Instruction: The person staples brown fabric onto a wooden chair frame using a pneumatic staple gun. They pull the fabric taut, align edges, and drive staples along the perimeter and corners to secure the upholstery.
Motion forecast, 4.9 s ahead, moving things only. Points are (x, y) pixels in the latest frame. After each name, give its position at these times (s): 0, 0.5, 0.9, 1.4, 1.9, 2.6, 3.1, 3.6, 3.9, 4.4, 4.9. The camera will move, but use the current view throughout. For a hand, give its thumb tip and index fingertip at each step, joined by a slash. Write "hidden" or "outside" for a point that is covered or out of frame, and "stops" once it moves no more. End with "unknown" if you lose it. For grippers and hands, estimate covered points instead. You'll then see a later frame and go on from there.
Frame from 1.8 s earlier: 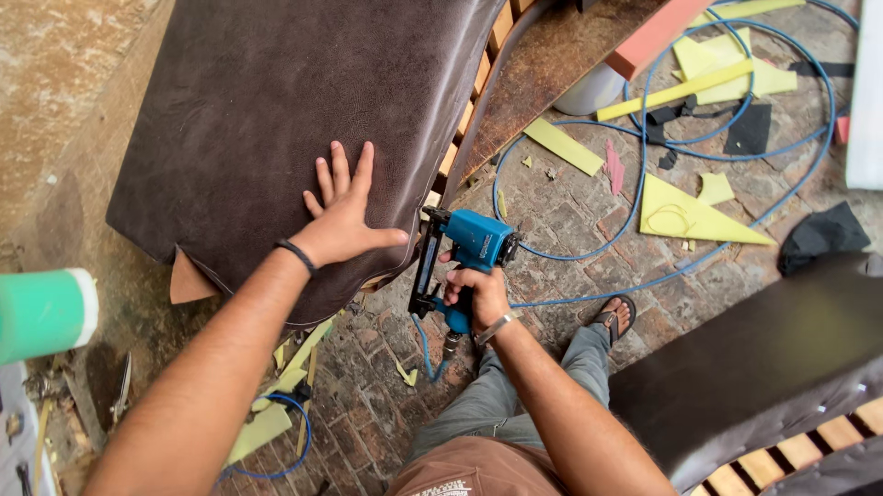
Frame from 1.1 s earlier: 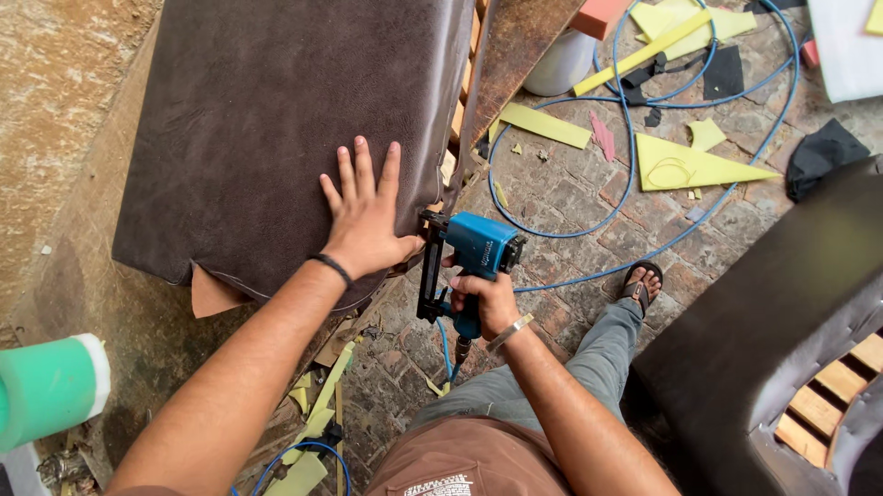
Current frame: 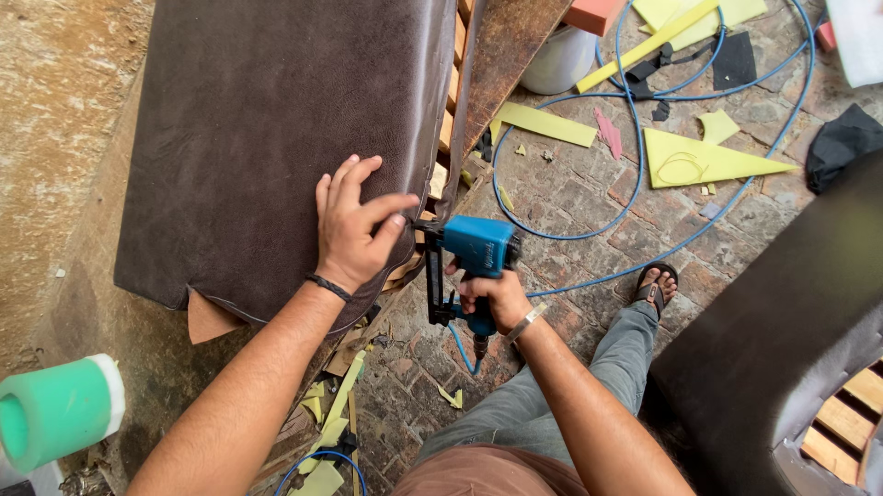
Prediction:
blue pneumatic staple gun: (475, 258) (480, 279) (471, 267) (428, 285) (551, 251) (412, 281) (397, 244) (400, 250) (406, 249) (402, 245) (503, 250)
brown upholstered wooden chair panel: (287, 135) (287, 135) (287, 135) (328, 128) (354, 114) (363, 47) (370, 30) stops
left hand: (402, 221)/(408, 199) (410, 237)/(401, 170) (283, 229)/(253, 191) (130, 239)/(102, 249) (258, 264)/(208, 235) (361, 207)/(293, 122) (346, 204)/(299, 125) (354, 202)/(297, 123) (356, 203)/(295, 124) (349, 203)/(298, 122) (387, 156)/(380, 95)
right hand: (464, 287)/(451, 269) (465, 306)/(452, 279) (456, 302)/(448, 281) (408, 319)/(409, 282) (511, 274)/(519, 235) (396, 313)/(403, 305) (376, 271)/(385, 261) (375, 274)/(385, 259) (377, 269)/(385, 262) (372, 268)/(383, 251) (473, 243)/(475, 242)

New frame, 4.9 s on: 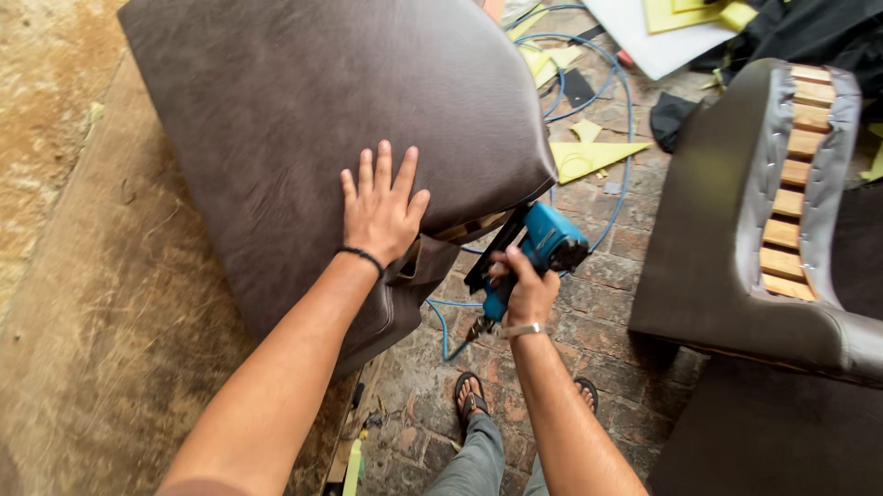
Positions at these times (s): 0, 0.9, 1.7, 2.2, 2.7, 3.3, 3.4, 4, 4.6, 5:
blue pneumatic staple gun: (538, 248) (574, 209) (561, 214) (517, 226) (532, 226) (618, 182) (588, 181) (528, 158) (561, 212) (541, 209)
brown upholstered wooden chair panel: (338, 138) (338, 138) (338, 138) (338, 138) (338, 138) (372, 95) (389, 68) stops
left hand: (424, 196)/(408, 151) (534, 169)/(516, 79) (486, 193)/(470, 109) (482, 188)/(472, 109) (473, 200)/(479, 114) (420, 229)/(397, 154) (461, 185)/(418, 131) (502, 192)/(465, 106) (495, 184)/(463, 106) (491, 188)/(467, 104)
right hand: (511, 249)/(510, 251) (546, 225)/(552, 223) (534, 228)/(533, 214) (491, 243)/(496, 226) (506, 246)/(511, 227) (590, 204)/(593, 189) (560, 200)/(562, 200) (502, 182)/(513, 176) (544, 235)/(534, 217) (527, 234)/(519, 218)

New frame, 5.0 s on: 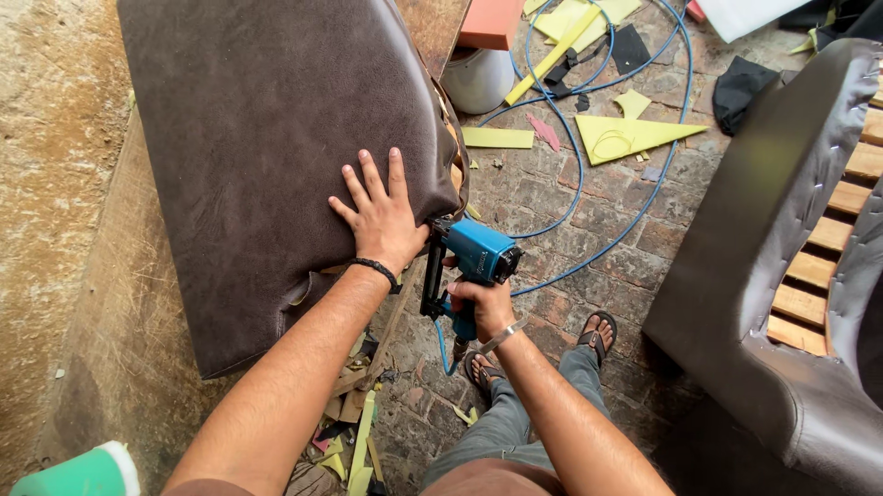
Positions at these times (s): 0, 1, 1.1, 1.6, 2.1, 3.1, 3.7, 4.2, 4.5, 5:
blue pneumatic staple gun: (475, 259) (489, 179) (498, 184) (473, 242) (476, 233) (479, 200) (487, 207) (459, 273) (459, 266) (482, 265)
left hand: (428, 229)/(392, 148) (442, 198)/(434, 190) (438, 197)/(430, 186) (426, 197)/(413, 138) (430, 188)/(410, 131) (425, 220)/(433, 201) (431, 220)/(433, 209) (425, 211)/(431, 154) (426, 212)/(431, 157) (389, 182)/(395, 154)
right hand: (453, 289)/(453, 266) (455, 195)/(471, 182) (471, 193)/(485, 183) (457, 265)/(444, 243) (459, 258)/(445, 239) (435, 214)/(437, 217) (444, 211)/(454, 206) (438, 291)/(433, 265) (440, 284)/(431, 258) (459, 286)/(455, 262)

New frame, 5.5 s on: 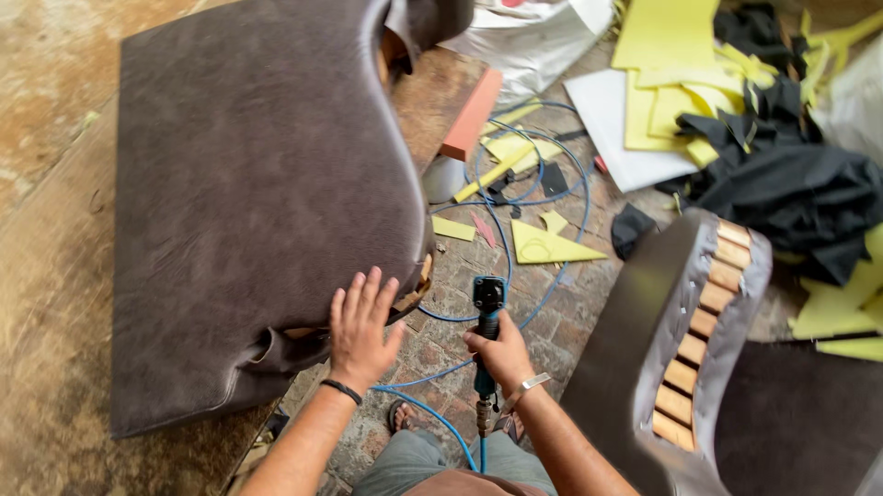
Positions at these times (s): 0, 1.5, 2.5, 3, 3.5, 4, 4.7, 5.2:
blue pneumatic staple gun: (488, 306) (445, 298) (150, 218) (84, 325) (297, 317) (365, 348) (322, 360) (335, 348)
brown upholstered wooden chair panel: (262, 193) (232, 260) (189, 353) (121, 421) (102, 442) stops
left hand: (400, 322)/(392, 279) outside (260, 493)/(282, 468) (263, 481)/(284, 454) outside (297, 431)/(291, 432) (298, 413)/(303, 418) (359, 479)/(363, 463)
right hand: (466, 337)/(477, 322) (423, 312)/(416, 311) (146, 268)/(159, 237) (16, 342)/(34, 318) (303, 360)/(303, 356) (367, 400)/(373, 382) (322, 398)/(328, 379) (332, 383)/(333, 370)

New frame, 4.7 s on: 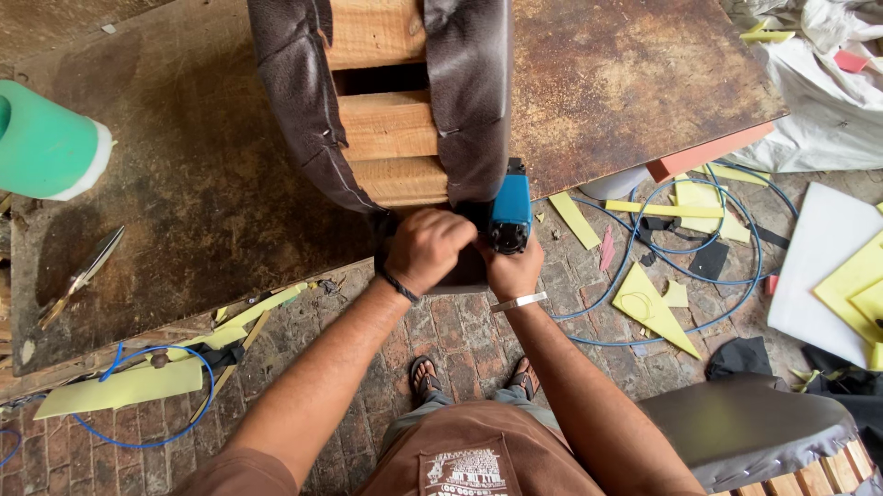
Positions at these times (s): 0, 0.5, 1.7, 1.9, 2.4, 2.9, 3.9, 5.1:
blue pneumatic staple gun: (509, 211) (523, 212) (508, 269) (504, 265) (508, 265) (502, 272) (451, 285) (440, 298)
left hand: (466, 230)/(467, 237) (470, 316)/(487, 310) (454, 274)/(466, 209) (453, 275)/(466, 209) (447, 268)/(459, 234) (391, 243)/(373, 230) (402, 225)/(381, 215) (402, 216)/(373, 197)
right hand: (481, 236)/(498, 228) (493, 233)/(503, 226) (489, 303)/(503, 293) (489, 300)/(502, 292) (491, 297)/(497, 298) (482, 301)/(488, 306) (421, 310)/(431, 294) (413, 319)/(417, 326)

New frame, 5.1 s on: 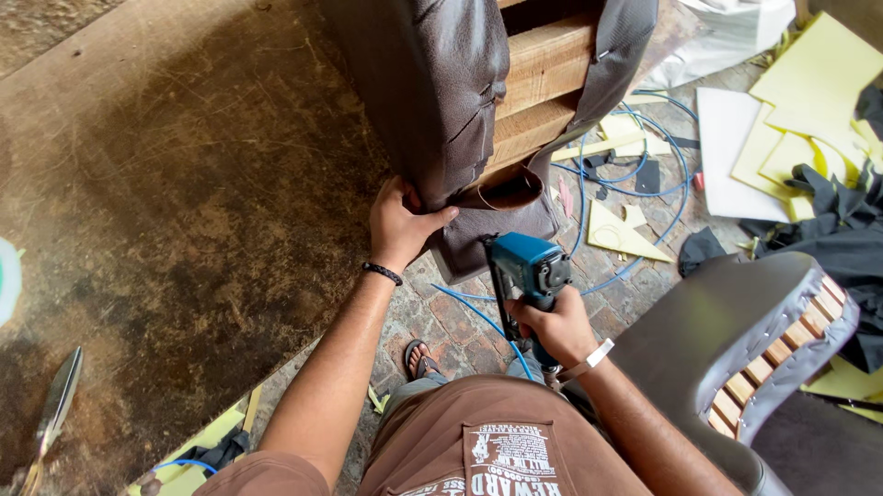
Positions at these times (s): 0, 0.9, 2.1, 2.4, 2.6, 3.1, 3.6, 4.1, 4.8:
blue pneumatic staple gun: (527, 273) (518, 274) (558, 238) (534, 245) (522, 248) (530, 258) (501, 254) (509, 261) (485, 272)
left hand: (452, 209)/(413, 200) (457, 217)/(421, 203) (483, 199)/(481, 194) (479, 198)/(482, 191) (478, 196)/(482, 191) (450, 216)/(449, 208) (445, 218)/(436, 214) (458, 226)/(454, 206) (417, 208)/(416, 210)
right hand: (509, 304)/(514, 309) (502, 307)/(508, 313) (538, 272)/(536, 260) (519, 279)/(516, 267) (507, 282)/(508, 276) (512, 290)/(507, 268) (489, 290)/(493, 292) (509, 297)/(523, 286) (517, 289)/(492, 243)

